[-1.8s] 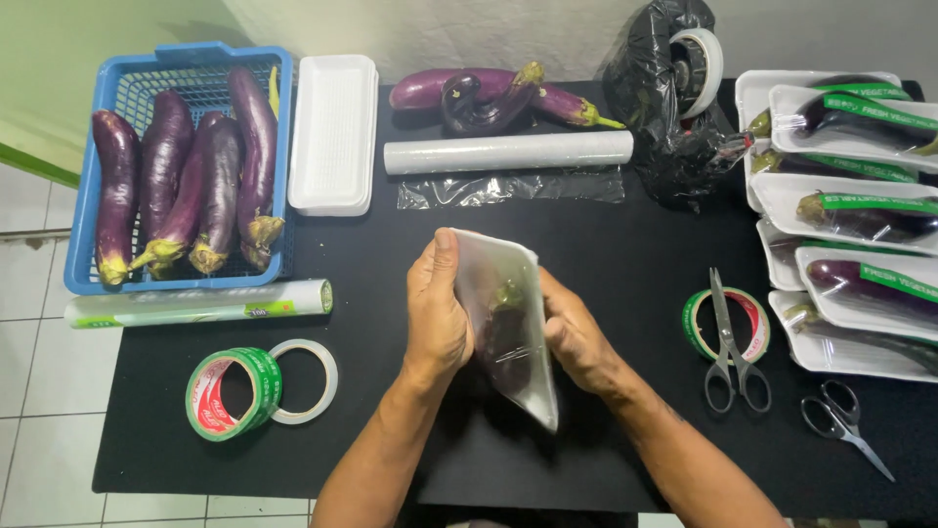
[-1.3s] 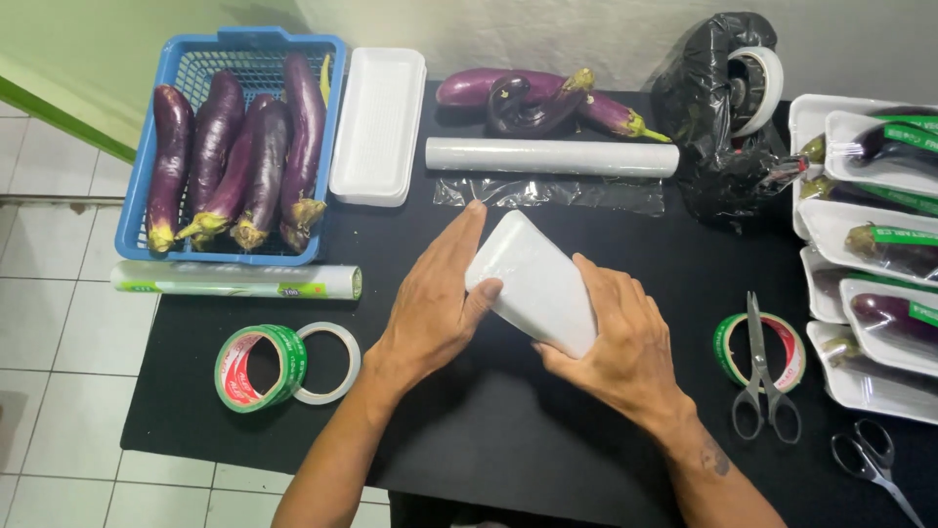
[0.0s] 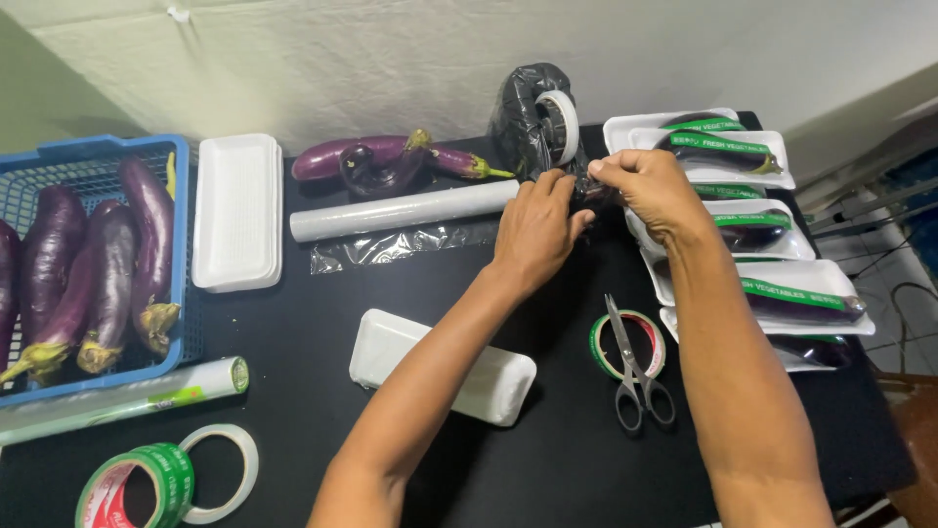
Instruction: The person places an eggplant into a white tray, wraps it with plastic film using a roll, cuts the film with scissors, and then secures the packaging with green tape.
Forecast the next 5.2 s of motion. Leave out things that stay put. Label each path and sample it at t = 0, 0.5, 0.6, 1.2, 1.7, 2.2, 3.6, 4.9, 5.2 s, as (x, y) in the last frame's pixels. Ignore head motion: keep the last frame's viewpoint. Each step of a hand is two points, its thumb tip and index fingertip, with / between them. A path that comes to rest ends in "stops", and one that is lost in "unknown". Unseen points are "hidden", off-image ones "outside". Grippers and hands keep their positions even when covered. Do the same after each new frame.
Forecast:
white foam tray with film-wrapped eggplant: (443, 368) (443, 368) (443, 368) (423, 364) (433, 371) (447, 373) (448, 373) (457, 363) (440, 364)
left hand: (588, 222)/(572, 177) (595, 187)/(571, 185) (598, 187)/(572, 184) (370, 370)/(366, 295) (394, 431)/(368, 314) (402, 418)/(377, 328) (596, 179)/(572, 192) (392, 410)/(373, 332) (374, 388)/(346, 317)
right hand: (591, 165)/(594, 170) (603, 205)/(605, 212) (605, 209)/(607, 217) (433, 420)/(444, 367) (424, 365)/(432, 347) (391, 357)/(432, 342) (598, 201)/(602, 207) (407, 388)/(425, 383) (474, 356)/(493, 337)

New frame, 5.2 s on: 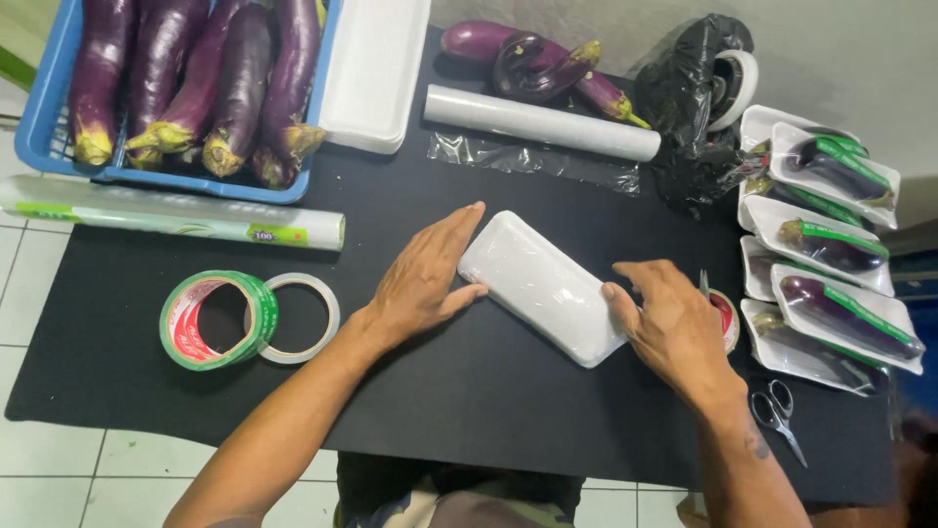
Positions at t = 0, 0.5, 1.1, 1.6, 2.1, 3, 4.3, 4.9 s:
white foam tray with film-wrapped eggplant: (542, 287) (553, 300) (553, 300) (553, 300) (535, 279) (579, 303) (549, 277) (549, 277)
left hand: (483, 289)/(486, 210) (666, 221)/(670, 171) (751, 166)/(719, 155) (759, 156)/(722, 146) (495, 191)/(502, 182) (598, 331)/(597, 204) (718, 183)/(715, 153) (758, 149)/(720, 141)
right hand: (605, 286)/(618, 275) (804, 146)/(797, 145) (744, 179)/(743, 183) (747, 191)/(747, 198) (538, 329)/(593, 264) (573, 263)/(588, 282) (768, 136)/(764, 148) (745, 193)/(749, 199)

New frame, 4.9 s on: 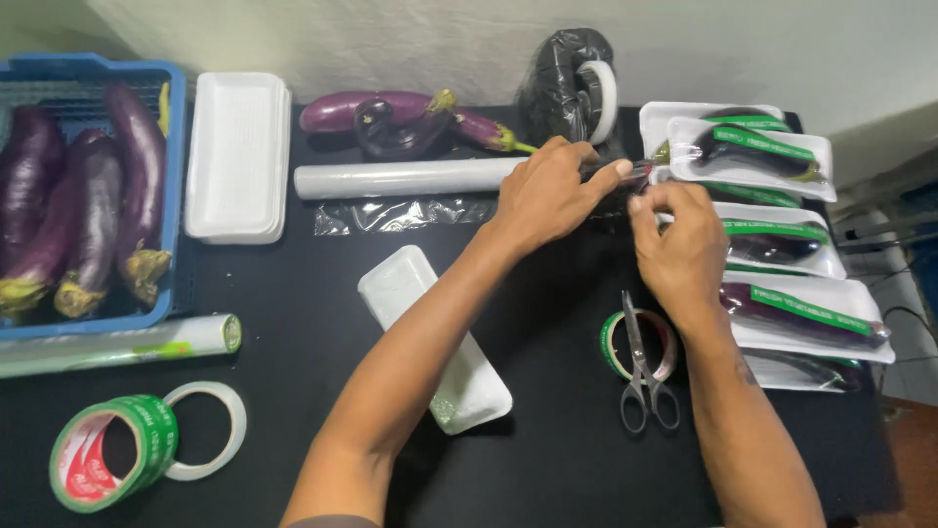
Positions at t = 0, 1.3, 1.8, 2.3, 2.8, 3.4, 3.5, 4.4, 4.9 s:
white foam tray with film-wrapped eggplant: (435, 340) (433, 339) (417, 345) (399, 352) (415, 345) (440, 337) (443, 339) stops
left hand: (612, 169)/(585, 162) (434, 354)/(387, 258) (405, 327)/(404, 293) (382, 327)/(376, 337) (418, 359)/(352, 266) (451, 359)/(400, 271) (454, 357)/(414, 272) (451, 354)/(407, 276) (446, 363)/(416, 295)
right hand: (628, 209)/(634, 214) (464, 288)/(500, 291) (441, 324)/(443, 332) (391, 343)/(389, 320) (433, 289)/(436, 290) (421, 296)/(439, 304) (418, 297)/(439, 308) (416, 300)/(438, 301) (496, 290)/(512, 287)

